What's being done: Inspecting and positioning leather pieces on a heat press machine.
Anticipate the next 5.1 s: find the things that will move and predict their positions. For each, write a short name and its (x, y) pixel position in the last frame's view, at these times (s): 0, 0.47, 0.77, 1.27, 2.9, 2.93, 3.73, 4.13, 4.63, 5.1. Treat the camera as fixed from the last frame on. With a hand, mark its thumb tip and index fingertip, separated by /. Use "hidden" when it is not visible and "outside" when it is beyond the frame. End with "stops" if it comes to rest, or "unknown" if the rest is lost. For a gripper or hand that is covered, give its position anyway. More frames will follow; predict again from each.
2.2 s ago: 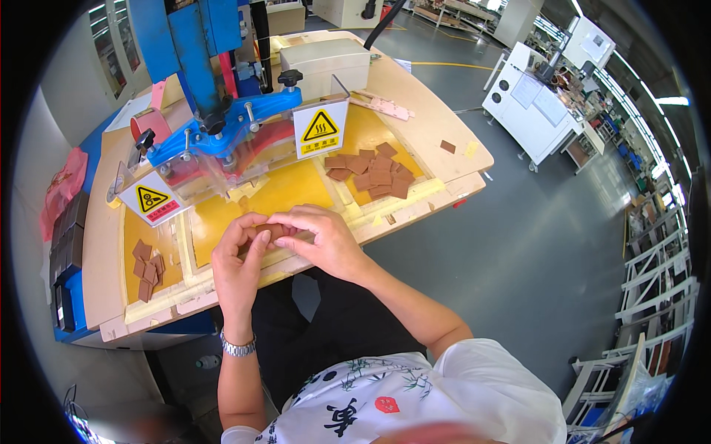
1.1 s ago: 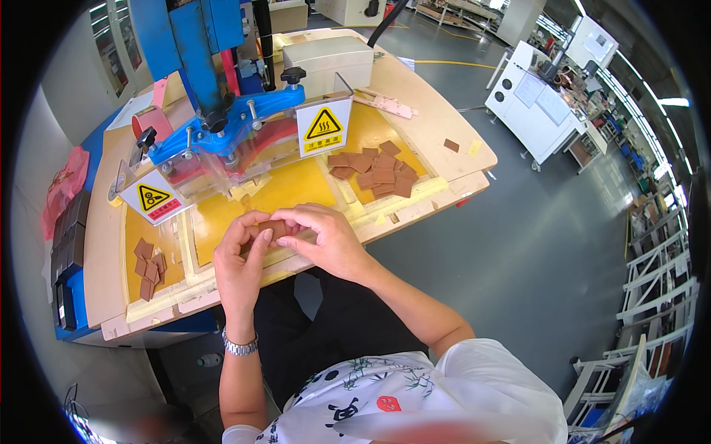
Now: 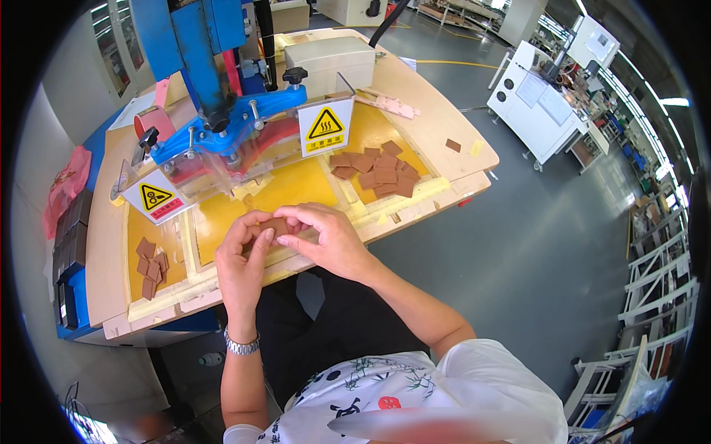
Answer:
brown leather patch: (274, 228) (273, 230) (264, 222) (252, 229) (251, 173) stops
left hand: (269, 231)/(266, 216) (271, 234)/(267, 218) (264, 225)/(259, 210) (252, 227)/(247, 215) (240, 202)/(241, 182) (241, 200)/(242, 179) (246, 191)/(245, 170) (252, 191)/(253, 170) stops
right hand: (284, 241)/(279, 213) (285, 239)/(281, 215) (294, 191)/(286, 179) (264, 162)/(266, 166) (259, 185)/(258, 169) (259, 185)/(257, 169) (271, 188)/(264, 169) (272, 185)/(264, 171) (272, 184)/(261, 160) (275, 185)/(266, 169)

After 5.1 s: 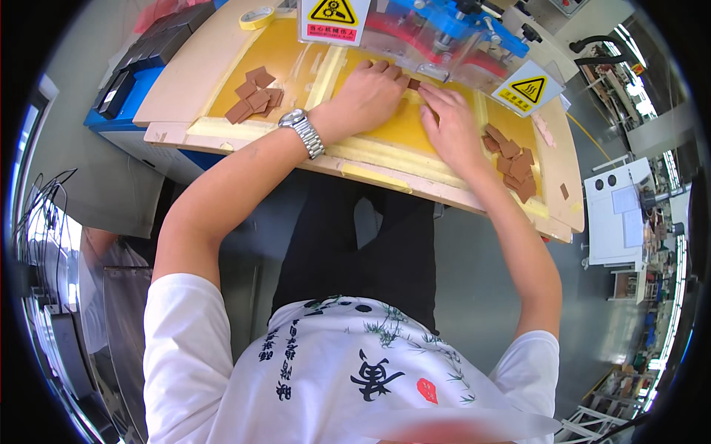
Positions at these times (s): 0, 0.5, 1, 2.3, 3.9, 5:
brown leather patch: hidden hidden (244, 86) (377, 115) stops
left hand: (397, 97)/(404, 78) (307, 97)/(309, 84) (251, 86)/(247, 81) (373, 107)/(373, 106) (374, 110)/(375, 109) (375, 112)/(375, 108)
right hand: (423, 108)/(422, 89) (425, 146)/(419, 130) (422, 149)/(415, 140) (416, 149)/(426, 119) (418, 151)/(427, 122) (423, 148)/(433, 123)

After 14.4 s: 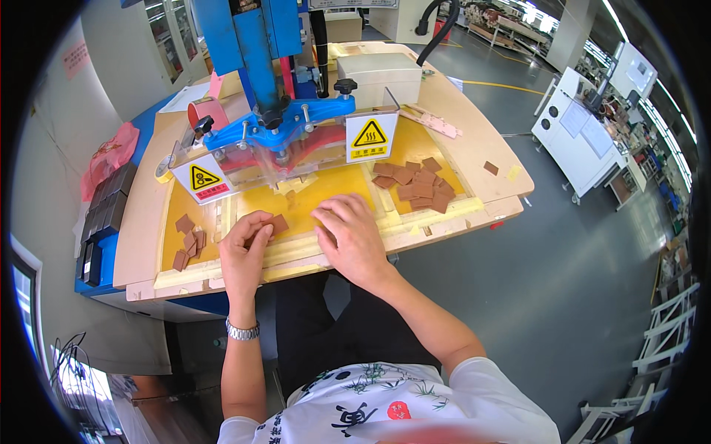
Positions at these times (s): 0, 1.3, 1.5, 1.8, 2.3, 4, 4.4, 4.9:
brown leather patch: (277, 225) (259, 220) (260, 218) (252, 221) (280, 222) (283, 221) (284, 203) (297, 187)
left hand: (268, 227)/(268, 216) (251, 219)/(254, 210) (251, 218)/(254, 208) (245, 222)/(246, 211) (272, 224)/(269, 218) (276, 222)/(273, 218) (273, 203)/(276, 199) (289, 189)/(293, 183)
right hand: (321, 229)/(320, 213) (305, 228)/(305, 211) (306, 227)/(307, 209) (301, 228)/(302, 212) (324, 225)/(322, 207) (321, 165)/(322, 170) (369, 201)/(361, 179) (313, 211)/(305, 189)

